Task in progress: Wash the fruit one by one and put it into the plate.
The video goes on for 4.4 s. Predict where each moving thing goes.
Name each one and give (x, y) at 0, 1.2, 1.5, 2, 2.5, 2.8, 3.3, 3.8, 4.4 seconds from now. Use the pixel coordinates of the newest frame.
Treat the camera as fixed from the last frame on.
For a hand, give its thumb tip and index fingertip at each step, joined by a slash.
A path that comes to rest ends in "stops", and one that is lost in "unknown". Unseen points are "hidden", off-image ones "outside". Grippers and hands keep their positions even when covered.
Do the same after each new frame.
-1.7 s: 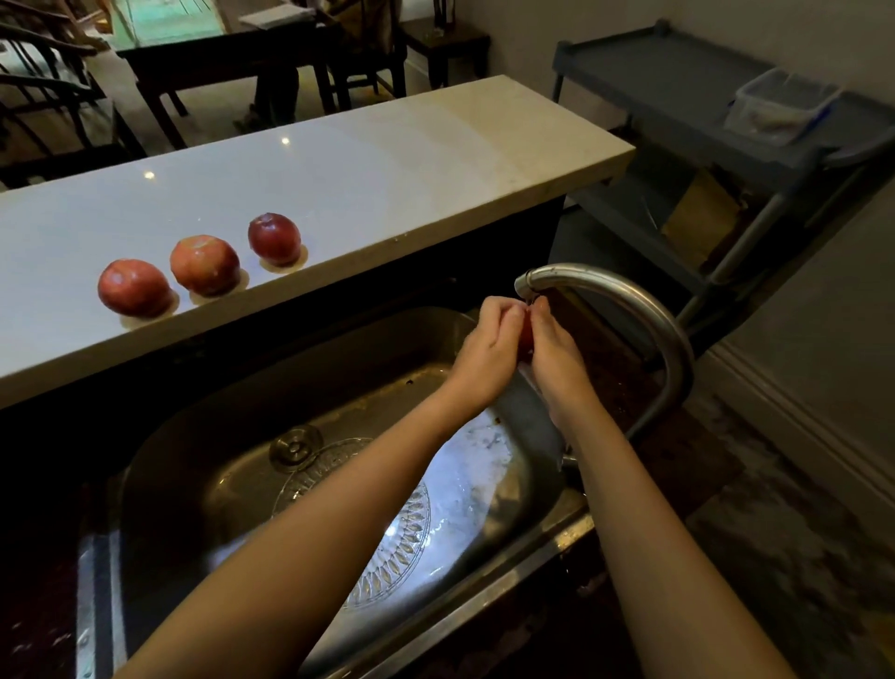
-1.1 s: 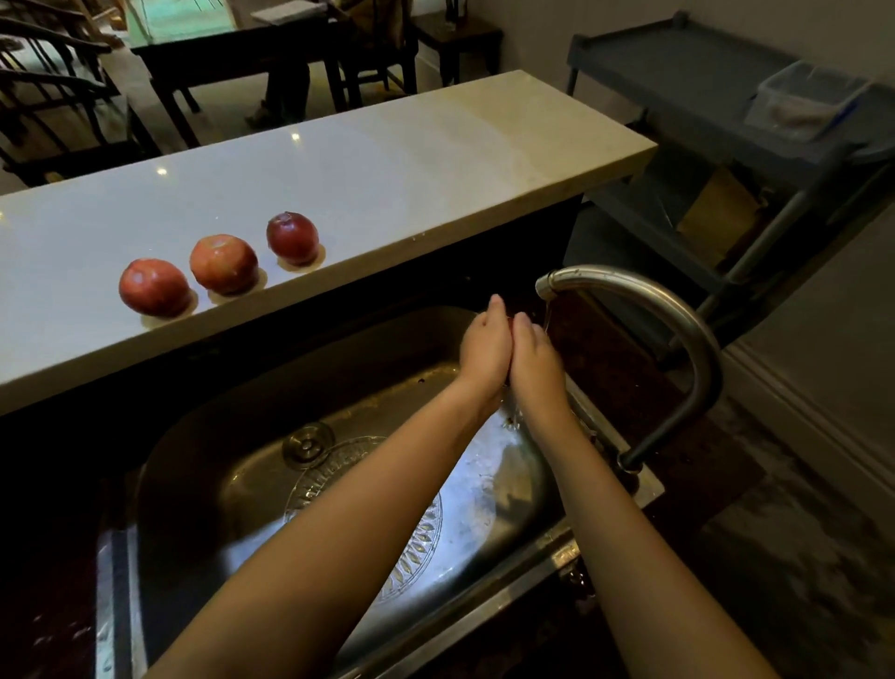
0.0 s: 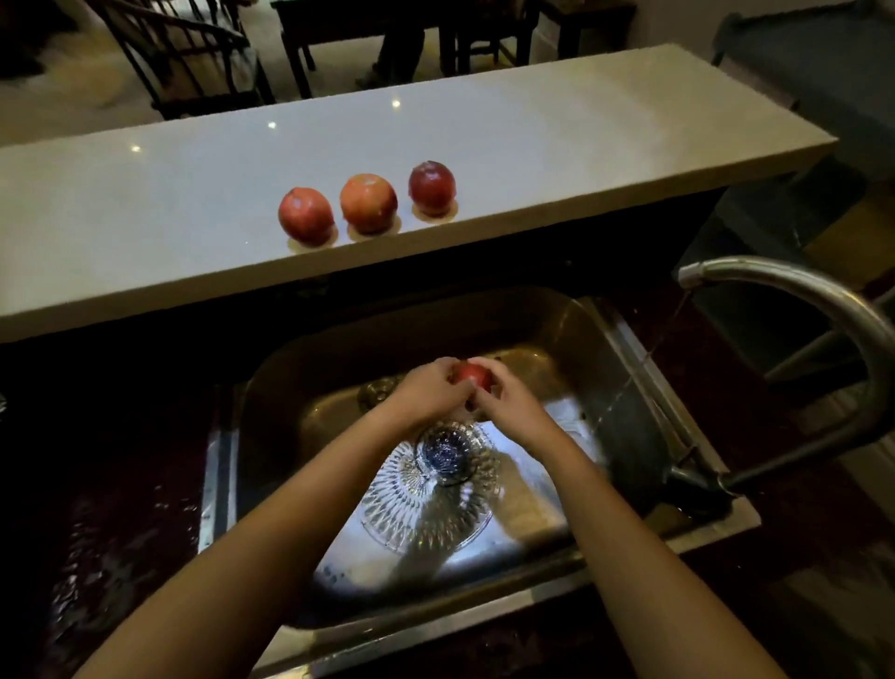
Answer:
red plum: (473, 377) (444, 453) stops
dark red plum: (432, 186) (432, 186) (432, 186) (456, 177) (631, 322) (659, 346) (650, 337) stops
left hand: (473, 379)/(468, 369) (284, 291)/(234, 241) (288, 289)/(236, 237) (279, 207)/(262, 166) (612, 287)/(639, 309) (642, 320)/(671, 333) (648, 304)/(676, 311) (690, 308)/(714, 313) (666, 295)/(693, 308)
right hand: (464, 387)/(466, 365) (421, 378)/(429, 354) (423, 176)/(463, 136) (422, 193)/(442, 147) (603, 338)/(616, 290) (695, 330)/(653, 317) (668, 309)/(659, 298) (699, 302)/(663, 299) (677, 298)/(653, 290)

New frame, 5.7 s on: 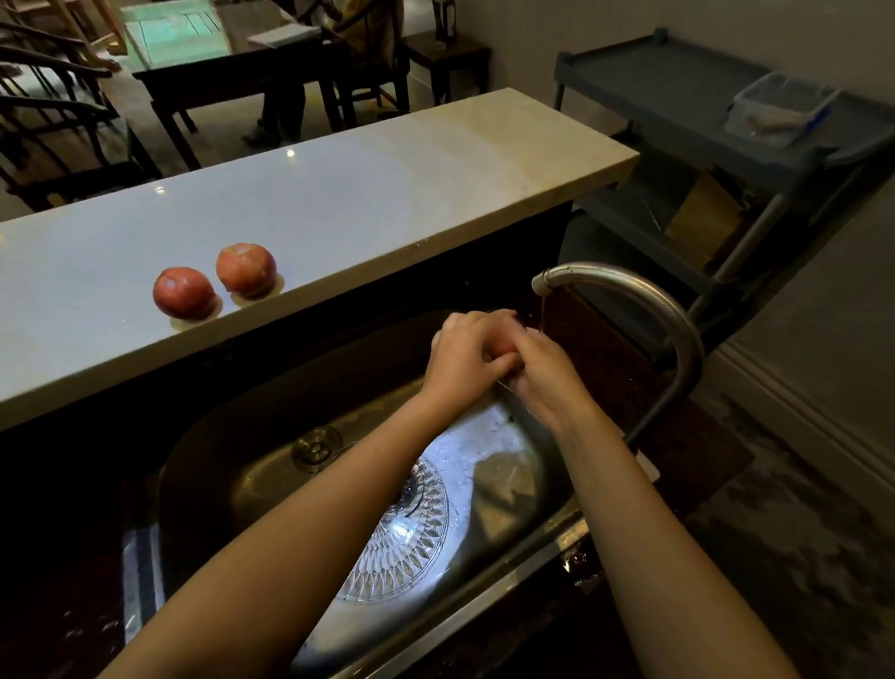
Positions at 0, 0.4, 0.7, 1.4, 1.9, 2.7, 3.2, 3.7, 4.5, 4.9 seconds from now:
dark red plum: hidden (526, 345) (533, 333) (499, 359) (441, 451) (397, 506) (419, 509) stops
orange-red plum: (246, 269) (246, 269) (246, 269) (246, 269) (246, 269) (246, 269) (246, 269) (247, 267) (503, 360) (527, 342)
left hand: (516, 351)/(511, 309) (542, 359)/(534, 317) (549, 346)/(537, 303) (513, 369)/(514, 345) (397, 427)/(391, 394) (193, 353)/(117, 324) (195, 358)/(119, 324) (192, 357)/(114, 313) (484, 341)/(507, 347) (512, 326)/(535, 326)
right hand: (509, 320)/(490, 323) (545, 324)/(517, 329) (554, 316)/(526, 321) (511, 339)/(502, 358) (429, 461)/(437, 439) (391, 516)/(404, 485) (290, 354)/(302, 328) (214, 283)/(236, 240) (479, 380)/(487, 334) (546, 332)/(528, 315)

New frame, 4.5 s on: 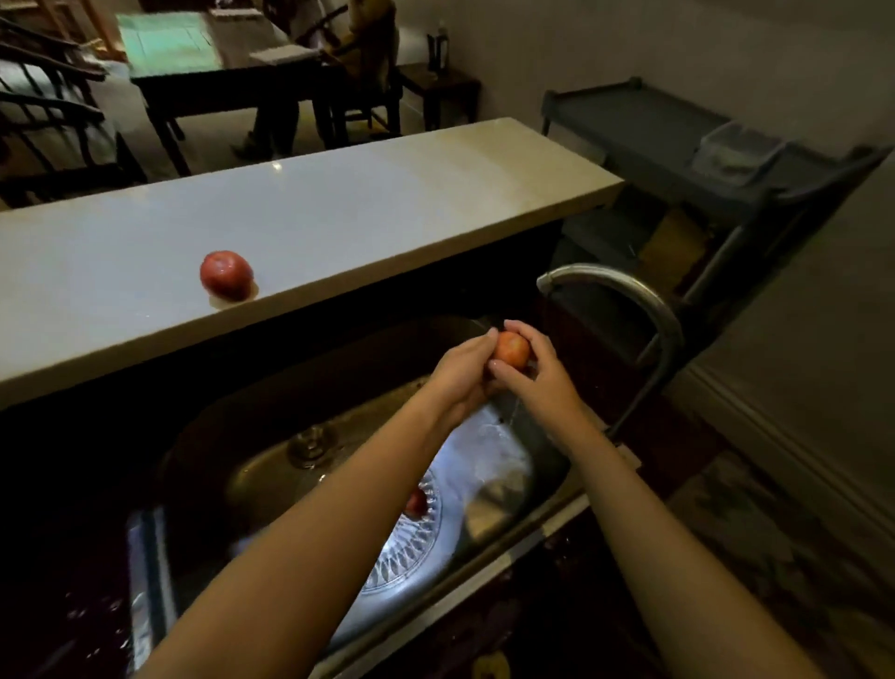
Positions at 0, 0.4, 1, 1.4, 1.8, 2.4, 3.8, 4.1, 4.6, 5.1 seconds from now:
orange-red plum: (510, 350) (529, 338) (547, 336) (536, 337) hidden hidden (438, 337) (363, 375) (352, 478) (372, 499)
left hand: (495, 332)/(515, 338) (517, 322)/(537, 323) (536, 321)/(553, 311) (540, 306)/(552, 320) (554, 311)/(567, 317) (530, 309)/(528, 305) (450, 331)/(438, 325) (362, 354)/(366, 347) (371, 488)/(349, 468) (392, 506)/(365, 490)
right hand: (490, 366)/(498, 325) (547, 328)/(531, 313) (556, 307)/(543, 306) (547, 295)/(521, 307) (551, 307)/(531, 315) (525, 312)/(510, 316) (435, 356)/(436, 313) (364, 313)/(362, 243) (353, 303)/(350, 239) (352, 308)/(351, 240)

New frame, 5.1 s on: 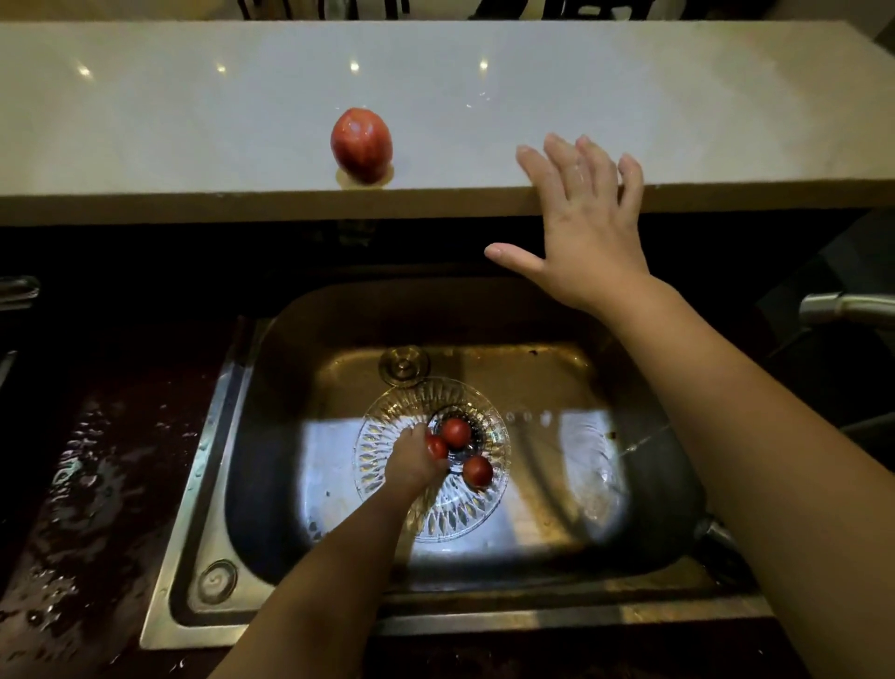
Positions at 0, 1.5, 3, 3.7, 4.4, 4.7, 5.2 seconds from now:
oval red plum: (361, 144) (655, 323) (741, 367) (775, 340) (767, 357) (773, 359) (783, 364)
left hand: (451, 466)/(432, 435) (670, 371)/(672, 292) (752, 383)/(774, 346) (772, 291)/(773, 349) (784, 306)/(810, 342) (761, 302)/(791, 348) (773, 317)/(793, 370)
right hand: (491, 238)/(527, 145) (685, 316)/(655, 302) (761, 334)/(735, 330) (805, 313)/(744, 329) (793, 318)/(753, 308) (760, 331)/(722, 323) (811, 333)/(756, 335)

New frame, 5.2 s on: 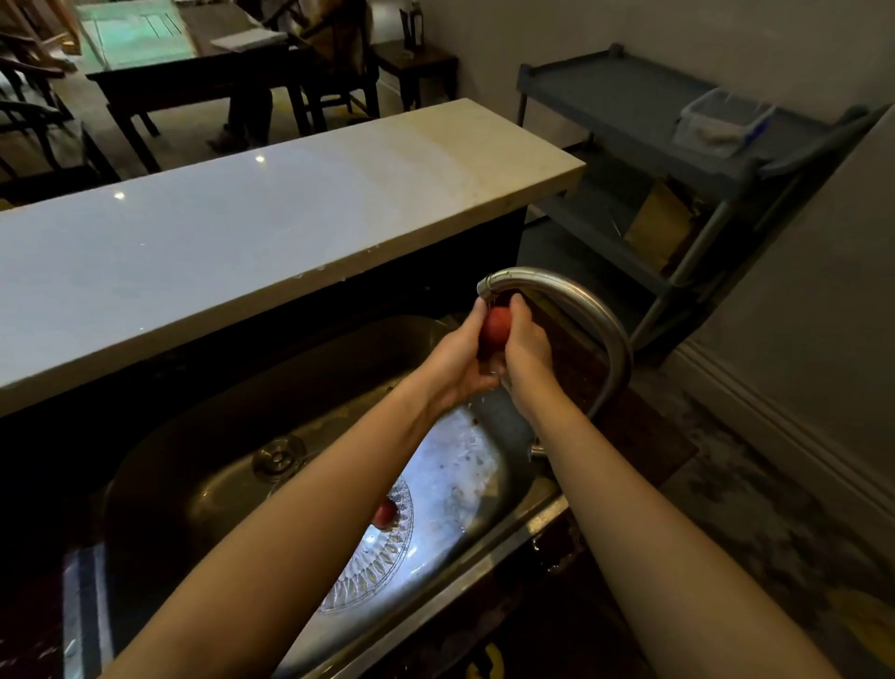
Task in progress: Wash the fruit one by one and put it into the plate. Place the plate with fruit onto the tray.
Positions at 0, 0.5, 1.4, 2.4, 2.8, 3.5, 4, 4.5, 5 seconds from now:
red plum: hidden hidden hidden (346, 490) (346, 490) (346, 456) (333, 442) (328, 470) (192, 531)
dark red plum: (383, 514) (383, 514) (383, 514) (383, 514) (383, 514) (377, 470) (369, 446) (368, 466) (243, 551)
oval red plum: (496, 326) (484, 333) (489, 342) (322, 464) (329, 478) (318, 459) (309, 448) (307, 475) hidden
clear cut-glass plate: (358, 545) (358, 545) (358, 545) (358, 545) (358, 545) (363, 513) (371, 491) (371, 507) (214, 540)
metal faucet handle: (536, 451) (536, 451) (538, 426) (542, 452) stops
left hand: (481, 300)/(510, 326) (486, 304)/(506, 315) (501, 315)/(497, 320) (333, 466)/(326, 449) (342, 486)/(349, 462) (355, 452)/(345, 445) (336, 428)/(345, 425) (335, 453)/(345, 446) (214, 530)/(186, 495)
right hand: (506, 300)/(489, 312) (492, 309)/(477, 311) (538, 422)/(528, 421) (406, 497)/(413, 505) (404, 494)/(405, 499) (378, 431)/(381, 461) (371, 410)/(386, 430) (377, 426)/(384, 452) (265, 499)/(258, 549)

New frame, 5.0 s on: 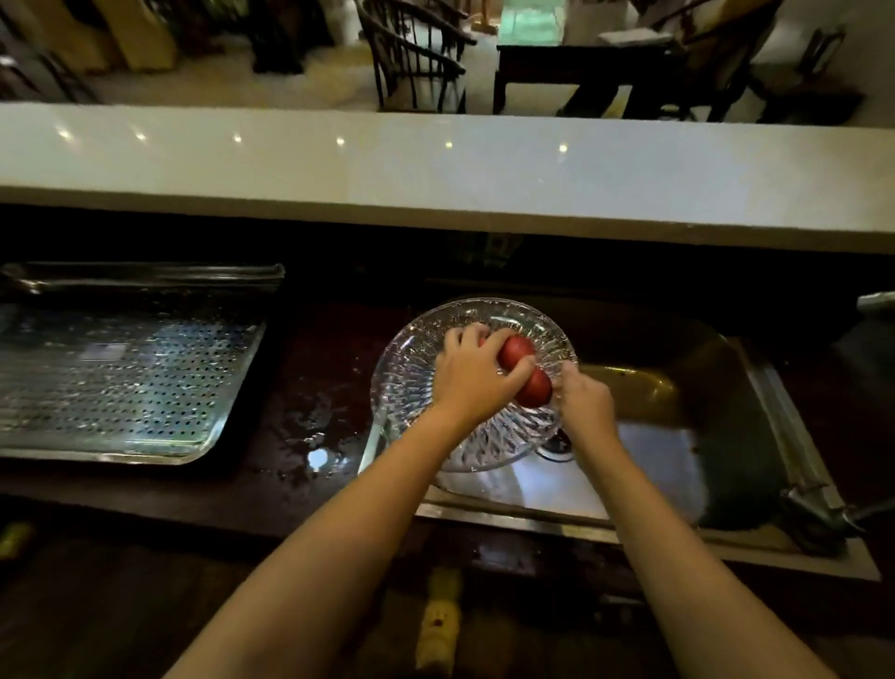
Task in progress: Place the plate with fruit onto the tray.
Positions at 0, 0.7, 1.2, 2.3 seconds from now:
red plum: (515, 351) (242, 306) (157, 333) (190, 338)
dark red plum: (531, 386) (237, 330) (149, 352) (186, 356)
clear cut-glass plate: (474, 382) (255, 343) (197, 365) (222, 372)
left hand: (530, 359)/(511, 332) (265, 331)/(245, 278) (161, 355)/(175, 310) (196, 359)/(202, 315)
right hand: (563, 363)/(545, 390) (302, 312)/(277, 341) (192, 362)/(157, 378) (201, 375)/(237, 354)

